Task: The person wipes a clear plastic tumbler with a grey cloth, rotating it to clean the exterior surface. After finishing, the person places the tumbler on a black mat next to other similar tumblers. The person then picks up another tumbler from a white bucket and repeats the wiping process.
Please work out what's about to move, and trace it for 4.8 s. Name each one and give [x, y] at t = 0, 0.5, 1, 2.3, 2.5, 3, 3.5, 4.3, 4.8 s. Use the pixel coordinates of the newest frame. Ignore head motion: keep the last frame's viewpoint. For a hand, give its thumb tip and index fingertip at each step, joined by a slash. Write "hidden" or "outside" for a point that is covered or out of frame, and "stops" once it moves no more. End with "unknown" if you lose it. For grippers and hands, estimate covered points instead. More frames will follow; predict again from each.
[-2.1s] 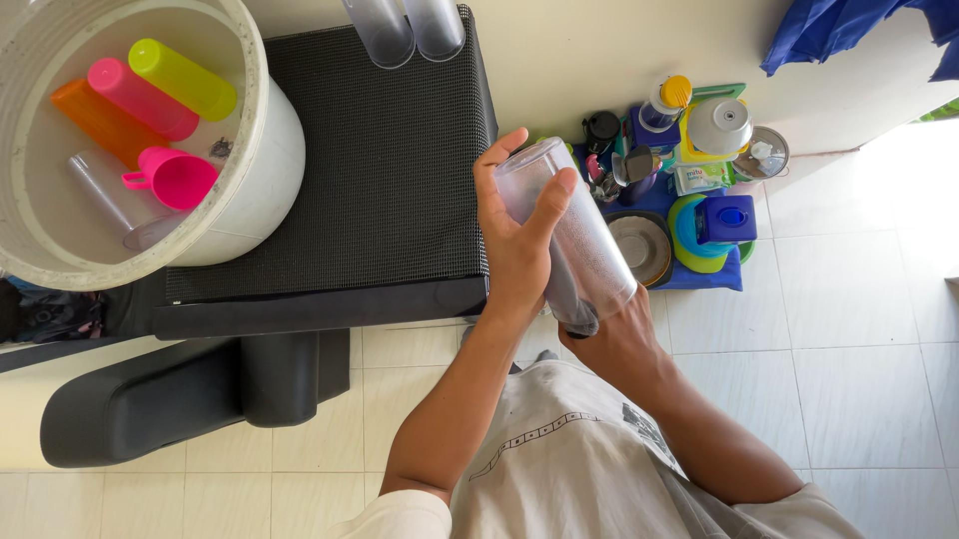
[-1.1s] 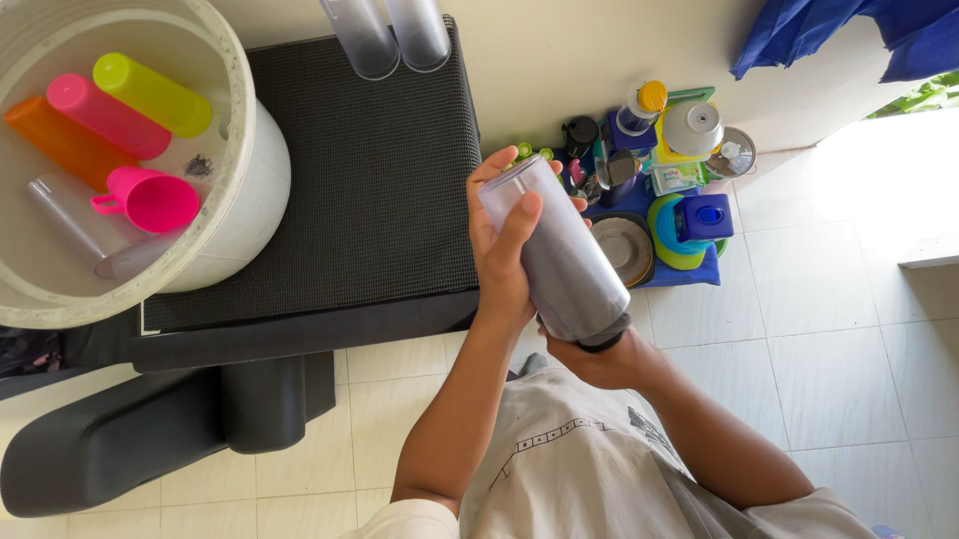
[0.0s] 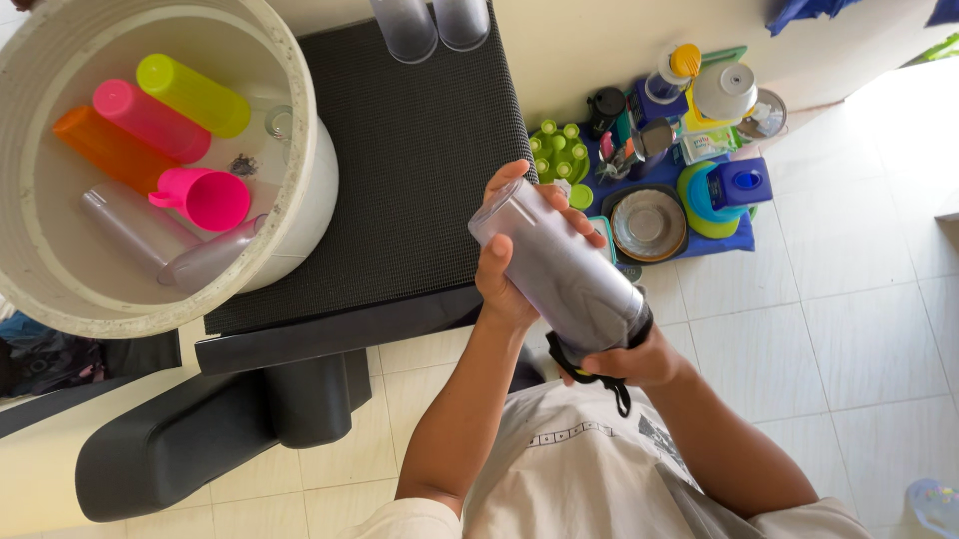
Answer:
clear plastic tumbler: [559, 266] [581, 220] [615, 215] [630, 223] [622, 217] [596, 216] [621, 227] [598, 227] [621, 231]
grey cloth with black trim: [602, 338] [604, 287] [643, 288] [657, 303] [654, 295] [621, 278] [651, 302] [636, 298] [652, 308]
left hand: [500, 243]/[520, 172] [567, 164]/[541, 141] [582, 159]/[572, 124] [598, 182]/[586, 126] [603, 169]/[578, 123] [576, 158]/[540, 145] [585, 226]/[563, 130] [592, 180]/[543, 151] [601, 202]/[574, 134]
right hand: [587, 363]/[561, 306] [590, 288]/[577, 237] [606, 316]/[591, 270] [642, 326]/[610, 250] [607, 315]/[591, 277] [600, 286]/[594, 228] [649, 324]/[607, 257] [610, 298]/[591, 246] [617, 336]/[594, 281]

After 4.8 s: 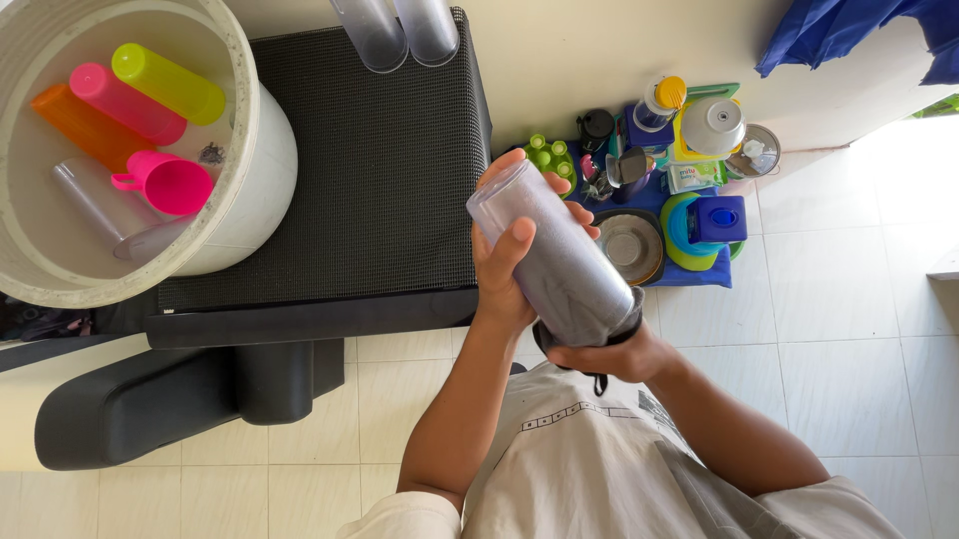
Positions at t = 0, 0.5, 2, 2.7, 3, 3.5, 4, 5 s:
clear plastic tumbler: [553, 252] [542, 238] [579, 240] [538, 207] [542, 209] [570, 251] [528, 222] [565, 251]
grey cloth with black trim: [595, 329] [575, 308] [659, 241] [570, 315] [568, 316] [642, 217] [567, 299] [631, 221]
left hand: [527, 223]/[521, 152] [538, 195]/[499, 163] [570, 289]/[543, 198] [524, 225]/[505, 181] [520, 231]/[515, 187] [567, 271]/[559, 208] [513, 233]/[520, 188] [541, 250]/[541, 202]
right hand: [558, 353]/[544, 296] [545, 307]/[541, 262] [616, 240]/[637, 205] [556, 316]/[546, 281] [554, 314]/[546, 278] [625, 208]/[614, 173] [555, 297]/[543, 261] [613, 212]/[605, 176]

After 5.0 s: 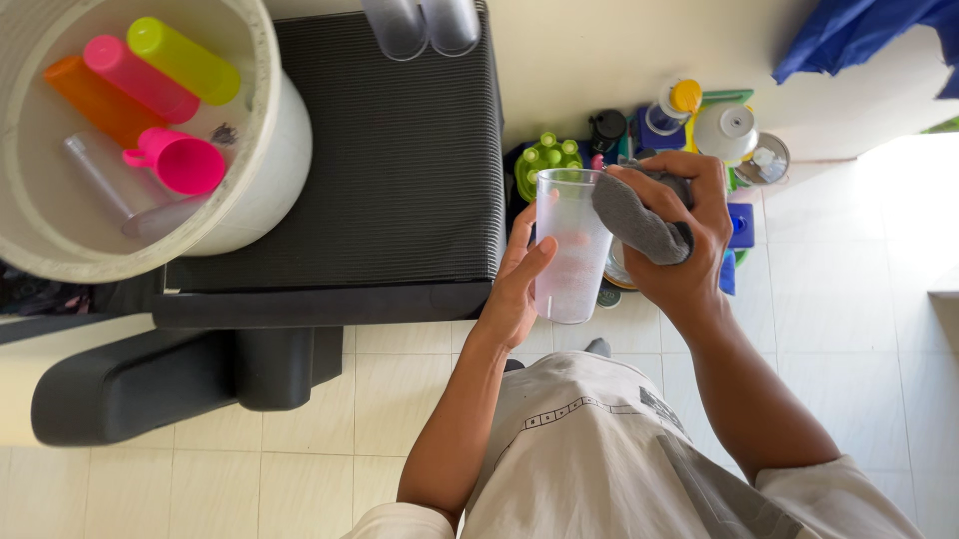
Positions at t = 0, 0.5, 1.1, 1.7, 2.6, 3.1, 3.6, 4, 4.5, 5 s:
clear plastic tumbler: [572, 246] [530, 247] [423, 256] [405, 271] [450, 275] [473, 224] [553, 246] [560, 238] [526, 210] [563, 251]
grey cloth with black trim: [641, 216] [575, 236] [488, 354] [462, 338] [484, 277] [521, 338] [613, 240] [610, 229] [572, 318] [622, 241]
left hand: [549, 243]/[549, 197] [515, 247]/[507, 201] [390, 265]/[393, 219] [378, 298]/[365, 233] [430, 278]/[427, 227] [432, 221]/[444, 174] [535, 258]/[530, 179] [534, 225]/[541, 181] [487, 194]/[500, 166] [547, 247]/[542, 202]
right hand: [623, 207]/[618, 169] [564, 235]/[541, 200] [472, 355]/[444, 333] [452, 330]/[415, 314] [466, 266]/[444, 247] [499, 333]/[489, 305] [595, 232]/[592, 192] [596, 225]/[587, 184] [553, 315]/[543, 284] [606, 238]/[601, 196]

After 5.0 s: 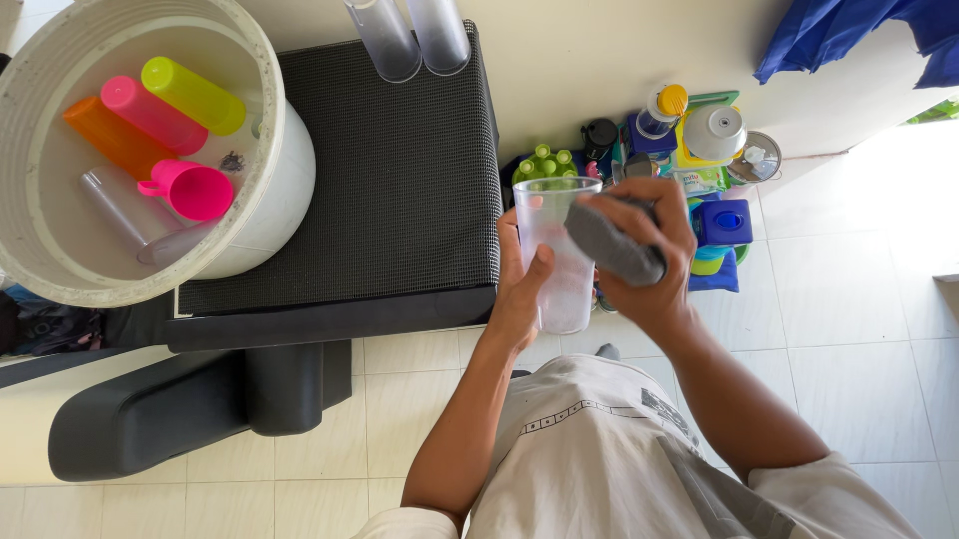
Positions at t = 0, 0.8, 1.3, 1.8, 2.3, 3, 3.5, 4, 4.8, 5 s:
clear plastic tumbler: [557, 255] [519, 224] [542, 229] [554, 248] [504, 230] [545, 264] [538, 227] [461, 211] [482, 202] [482, 195]
grey cloth with black trim: [614, 241] [582, 299] [597, 283] [621, 213] [576, 318] [642, 214] [623, 191] [591, 201] [466, 191] [467, 164]
left hand: [541, 252]/[534, 208] [479, 208]/[509, 174] [503, 248]/[501, 168] [534, 240]/[527, 187] [473, 223]/[486, 174] [514, 248]/[538, 201] [589, 278]/[485, 193] [503, 220]/[441, 182] [512, 213]/[453, 161] [513, 210]/[451, 160]
right hand: [599, 239]/[590, 198] [564, 293]/[550, 266] [581, 275]/[567, 244] [597, 206]/[588, 175] [544, 308]/[539, 287] [593, 217]/[601, 189] [602, 173]/[596, 166] [560, 205]/[571, 179] [481, 196]/[448, 175] [492, 170]/[457, 149]

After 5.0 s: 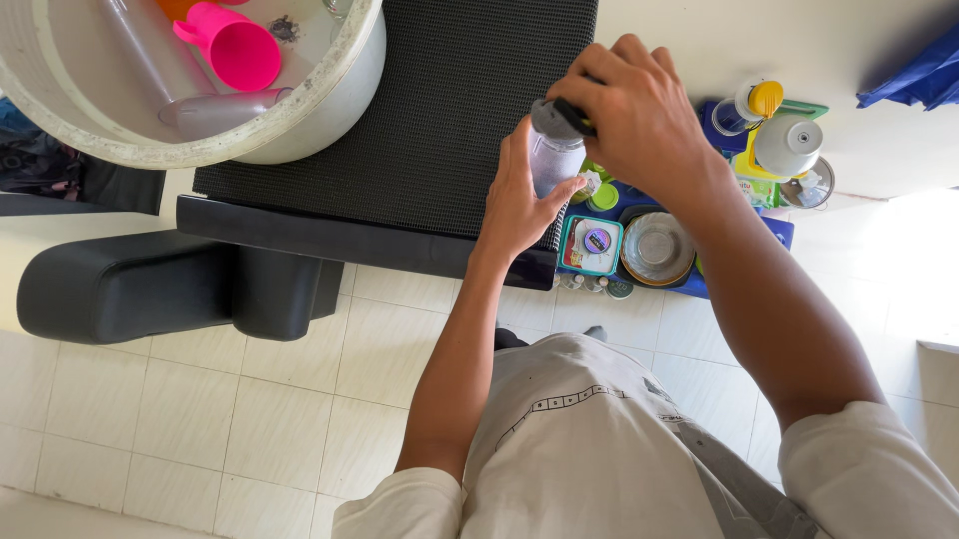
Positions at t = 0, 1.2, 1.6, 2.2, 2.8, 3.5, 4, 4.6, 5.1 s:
clear plastic tumbler: [556, 157] [547, 152] [556, 173] [641, 214] [632, 179] [652, 192] [653, 194] [541, 173] [503, 80]
grey cloth with black trim: [560, 118] [626, 159] [667, 198] [686, 217] [680, 229] [705, 230] [708, 220] [664, 240] [619, 223]
left hand: [585, 182]/[532, 111] [574, 178]/[524, 122] [559, 193]/[515, 133] [595, 265]/[557, 158] [597, 209]/[535, 138] [608, 227]/[562, 164] [593, 255]/[543, 148] [549, 237]/[500, 151] [531, 162]/[462, 111]
right hand: [584, 133]/[556, 99] [626, 179]/[606, 142] [664, 180]/[645, 168] [666, 206]/[651, 188] [651, 222]/[658, 206] [669, 225]/[675, 204] [682, 209]/[675, 192] [626, 240]/[632, 214] [581, 221]/[609, 196]

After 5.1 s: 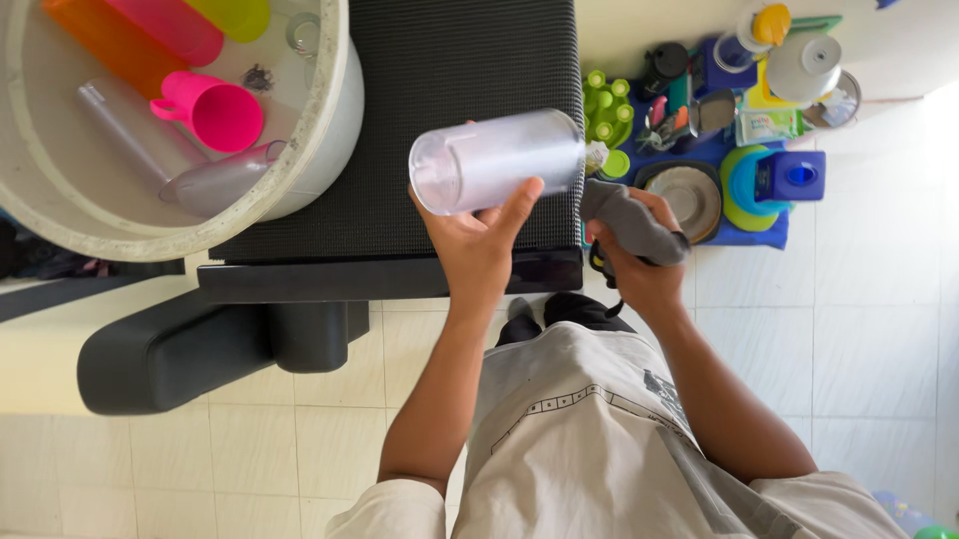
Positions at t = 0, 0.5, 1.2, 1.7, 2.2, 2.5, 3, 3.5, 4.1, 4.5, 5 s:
clear plastic tumbler: [498, 162] [398, 13] outside outside stops
grey cloth with black trim: [631, 225] [643, 187] [643, 182] [615, 162] [559, 163] [501, 196] [458, 186] [457, 206] [476, 204] [482, 204] [510, 189]
clear plastic tumbler: [138, 132] [138, 132] [138, 132] [138, 132] [138, 132] [138, 132] [138, 132] [181, 112] [195, 110] [228, 140] [54, 177]
left hand: [532, 190]/[452, 144] [438, 56]/[360, 26] outside [450, 13]/[377, 14] [534, 183]/[517, 138] [458, 213]/[420, 161] [206, 196]/[211, 180] [250, 148]/[262, 138] [253, 141]/[269, 133] [197, 145]/[233, 108] [137, 234]/outside
right hand: [591, 228]/[616, 198] [611, 191]/[624, 170] [609, 187]/[625, 169] [599, 168]/[615, 143] [577, 170]/[574, 134] [533, 173]/[538, 141] [479, 183]/[473, 166] [443, 249]/[444, 192] [462, 234]/[459, 194] [472, 200]/[473, 183] [562, 144]/[528, 112]

